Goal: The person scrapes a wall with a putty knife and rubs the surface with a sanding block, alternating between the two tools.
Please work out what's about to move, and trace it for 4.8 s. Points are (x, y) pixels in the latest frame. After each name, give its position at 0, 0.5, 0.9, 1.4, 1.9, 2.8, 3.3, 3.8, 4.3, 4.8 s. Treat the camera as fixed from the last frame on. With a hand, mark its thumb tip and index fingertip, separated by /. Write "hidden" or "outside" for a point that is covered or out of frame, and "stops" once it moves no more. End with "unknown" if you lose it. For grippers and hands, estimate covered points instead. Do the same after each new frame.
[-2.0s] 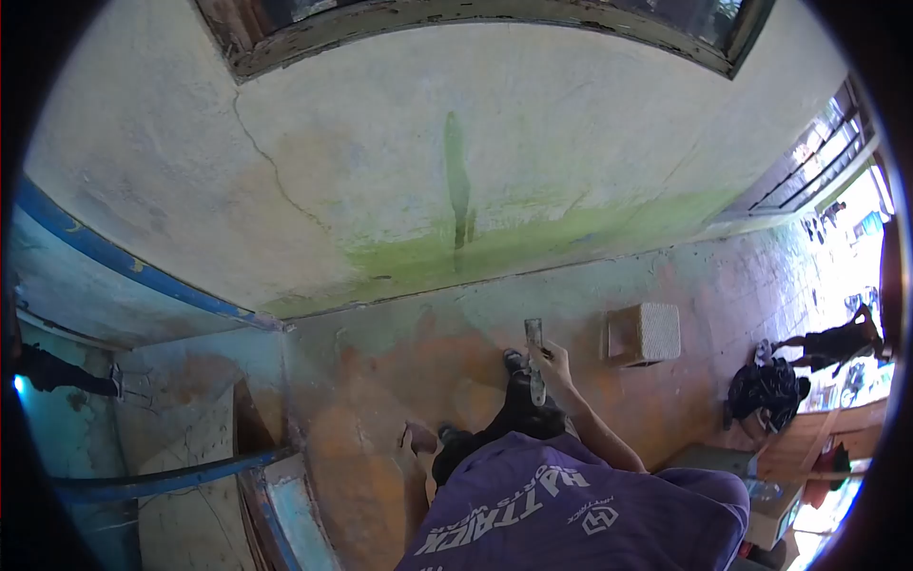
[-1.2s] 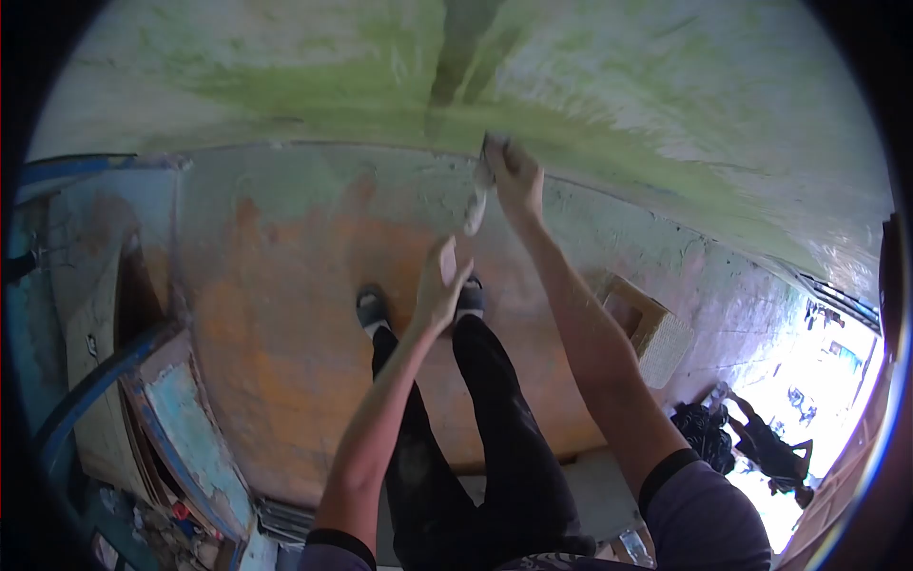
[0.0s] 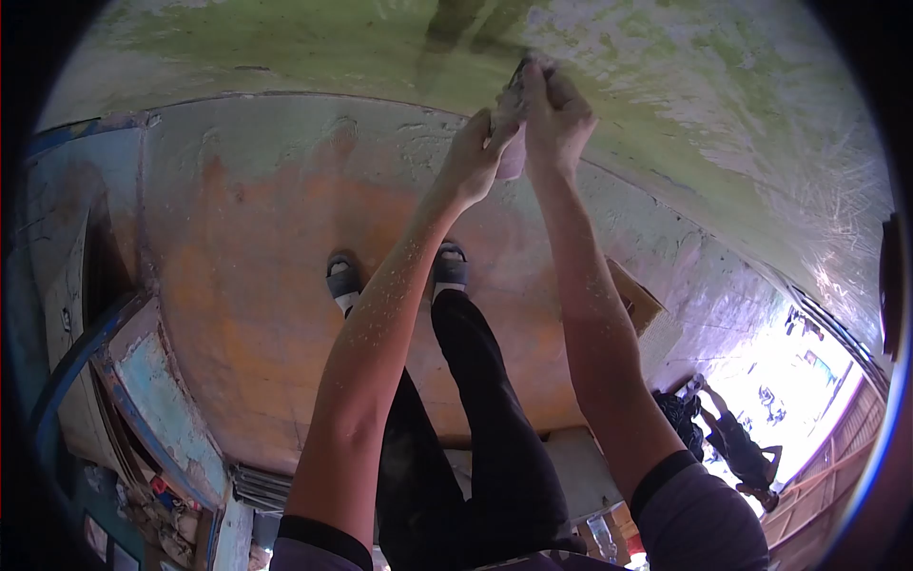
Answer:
metal putty knife: (514, 100) (503, 92) (529, 85) (593, 84) (667, 103) (823, 164) outside outside outside (690, 559)
pinkish sanding block: (511, 157) (503, 152) (520, 173) (571, 187) (614, 210) (733, 292) outside outside outside outside
left hand: (514, 126)/(507, 124) (505, 111)/(496, 114) (532, 118)/(522, 122) (594, 125)/(577, 135) (650, 138)/(629, 141) (782, 209)/(732, 211) outside unknown
right hand: (528, 73)/(528, 92) (521, 62)/(523, 79) (556, 42)/(546, 65) (631, 43)/(609, 63) (718, 52)/(689, 74) unknown

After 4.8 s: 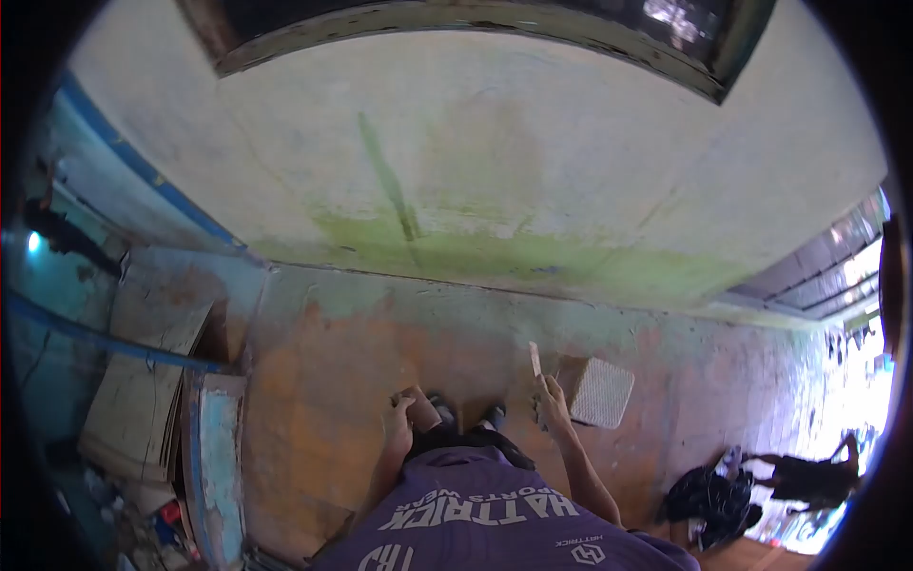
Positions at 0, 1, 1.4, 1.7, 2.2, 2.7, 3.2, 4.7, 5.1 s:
metal putty knife: (539, 378) (498, 297) (498, 316) (516, 294) (640, 173) (693, 122) (733, 121) (513, 248) (513, 243)
pinkish sanding block: (419, 408) (315, 154) (384, 105) (406, 59) (455, 225) (427, 241) (449, 232) (478, 277) (486, 274)
left hand: (410, 400)/(406, 395) (323, 163)/(314, 147) (398, 123)/(403, 102) (416, 84)/(427, 59) (449, 235)/(462, 222) (429, 246)/(425, 240) (450, 237)/(449, 229) (493, 273)/(496, 261) (503, 273)/(510, 270)
right hand: (541, 376)/(536, 388) (489, 301)/(491, 307) (490, 314)/(489, 322) (511, 291)/(517, 291) (632, 177)/(639, 172) (679, 124)/(694, 116) (722, 127)/(731, 121) (513, 240)/(509, 249) (519, 231)/(516, 239)

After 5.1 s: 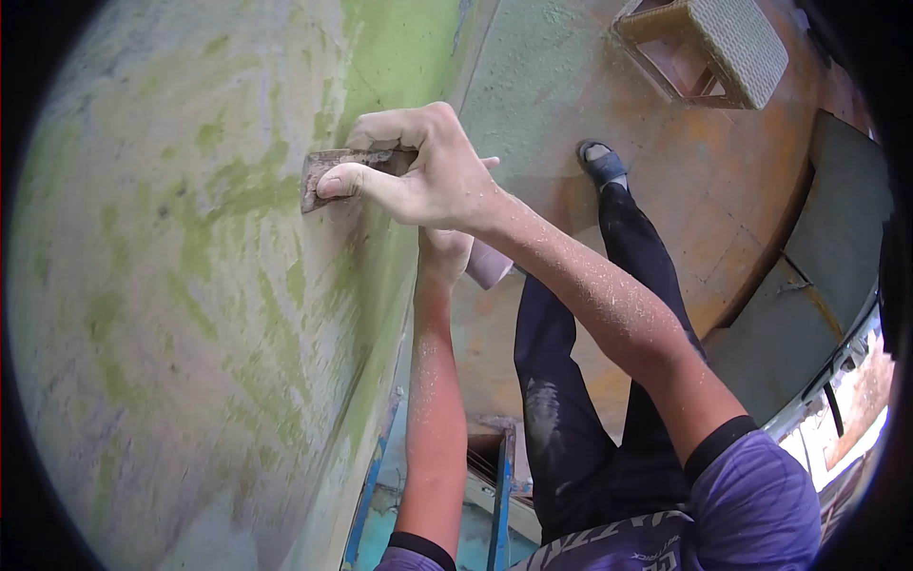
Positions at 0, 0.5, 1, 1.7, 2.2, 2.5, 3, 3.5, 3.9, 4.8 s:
metal putty knife: (382, 167) (418, 156) (431, 146) (442, 126) (386, 61) (418, 67) (404, 51) outside outside (457, 43)
pinkish sanding block: (486, 261) (508, 231) (530, 201) (530, 191) (530, 184) (530, 178) (542, 200) (564, 113) (570, 116) (578, 121)
left hand: (488, 198)/(473, 158) (494, 166)/(483, 144) (496, 161)/(500, 143) (512, 150)/(499, 126) (509, 102)/(479, 81) (498, 94)/(460, 102) (510, 100)/(458, 101) (527, 15)/(477, 19) (541, 21)/(516, 18) (491, 62)/(494, 55)
right hand: (323, 180)/(367, 177) (363, 159)/(390, 164) (374, 143)/(407, 147) (387, 115)/(423, 128) (341, 6)/(370, 39) outside/(397, 39) outside/(402, 24) outside outside (369, 10)/(417, 37)

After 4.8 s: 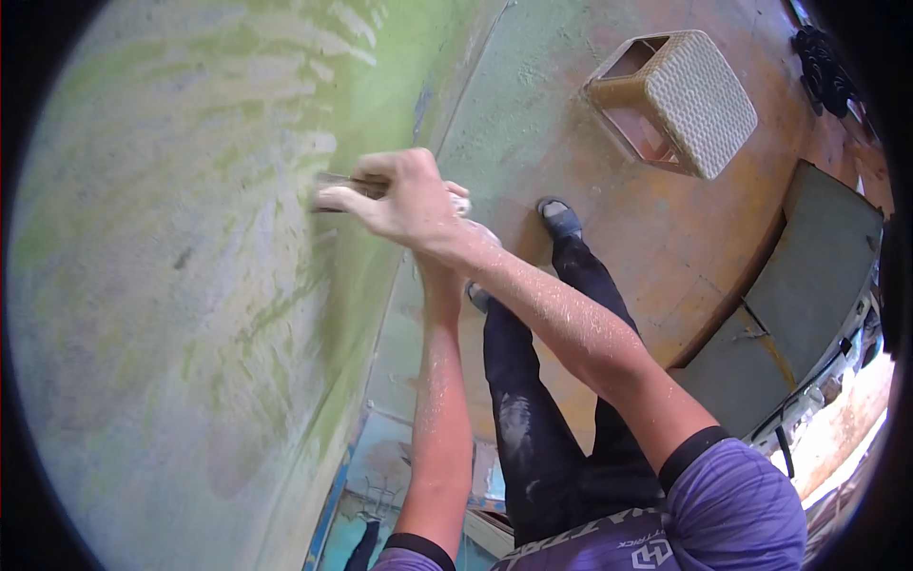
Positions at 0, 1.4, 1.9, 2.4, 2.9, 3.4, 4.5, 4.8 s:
metal putty knife: (385, 194) (785, 446) (812, 492) (824, 504) (713, 250) (430, 176) (404, 163) (405, 171)
pinkish sanding block: (481, 236) (587, 541) (657, 532) (688, 519) (747, 328) (549, 230) (535, 219) (534, 219)
left hand: (418, 192)/(424, 180) (562, 540)/(546, 526) (632, 541)/(619, 537) (660, 529)/(648, 520) (724, 287)/(706, 242) (485, 187)/(478, 182) (457, 177)/(458, 177) (450, 182)/(459, 180)
right hand: (317, 209)/(352, 206) (807, 424)/(785, 433) (818, 501)/(806, 487) unknown

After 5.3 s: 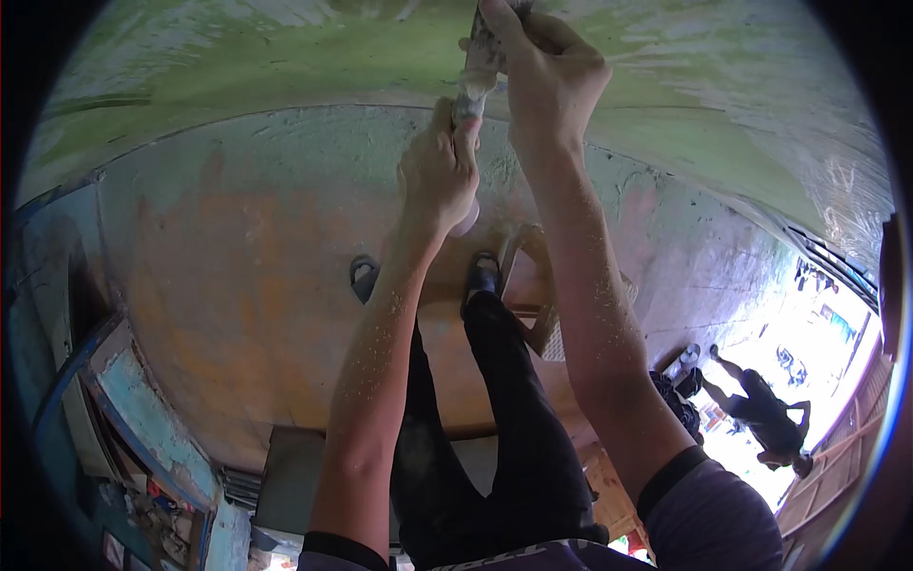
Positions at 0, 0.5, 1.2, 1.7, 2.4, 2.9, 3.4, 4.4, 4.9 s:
metal putty knife: (479, 69) (528, 89) (554, 103) (595, 89) (580, 74) (520, 112) (526, 90) (536, 95) (528, 100)
pinkish sanding block: (464, 216) (493, 225) (511, 232) (549, 232) (546, 211) (500, 236) (496, 233) (507, 243) (496, 238)
left hand: (472, 118)/(465, 120) (514, 130)/(500, 130) (541, 139)/(525, 142) (574, 133)/(554, 129) (555, 111)/(534, 104) (508, 135)/(492, 151) (506, 136)/(489, 141) (518, 143)/(501, 148) (515, 140)/(495, 145)
right hand: (492, 5)/(494, 22) (547, 47)/(545, 58) (583, 55)/(574, 72) (628, 49)/(614, 56) (629, 31)/(620, 38) (540, 56)/(540, 77) (558, 39)/(548, 56) (563, 37)/(556, 59) (548, 63)/(545, 82)

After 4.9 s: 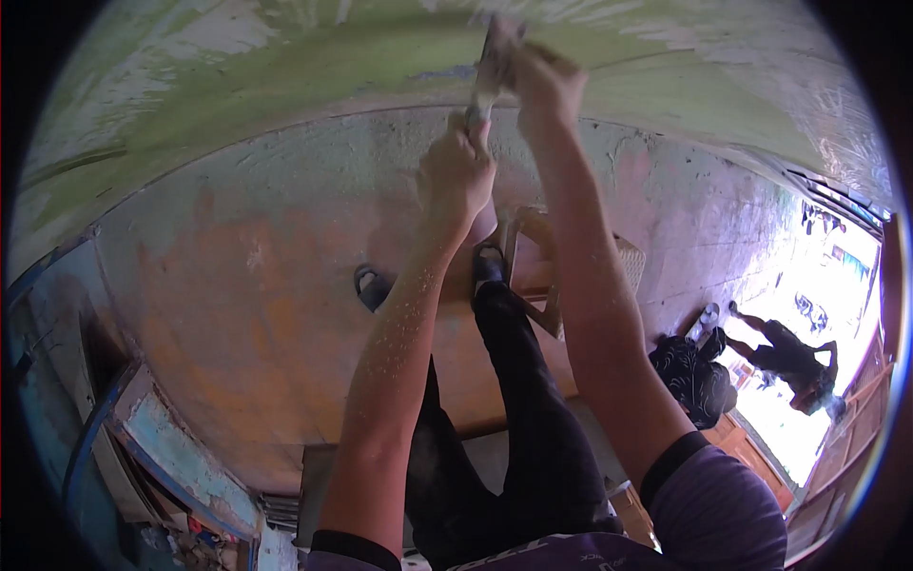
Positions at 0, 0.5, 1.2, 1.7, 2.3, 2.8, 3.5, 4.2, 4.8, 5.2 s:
metal putty knife: (488, 76) (497, 56) (457, 69) (437, 78) (452, 44) (505, 393) (630, 433) outside outside (369, 458)
pinkish sanding block: (482, 221) (485, 216) (452, 220) (437, 215) (448, 213) (481, 495) (418, 565) (301, 568) (217, 542) (270, 372)
left hand: (482, 118)/(465, 128) (487, 105)/(468, 117) (447, 111)/(435, 124) (434, 114)/(423, 130) (445, 91)/(427, 105) (497, 451)/(477, 434) (408, 569)/(387, 554) outside/(291, 560) (214, 560)/(201, 525) (257, 397)/(252, 377)
right hand: (499, 34)/(502, 55) outside/(515, 16) (463, 17)/(472, 27) (439, 32)/(450, 44) outside/(464, 4) (483, 418)/(489, 406) (603, 462)/(639, 416) outside/(480, 570) outside/(250, 534) (372, 406)/(345, 412)

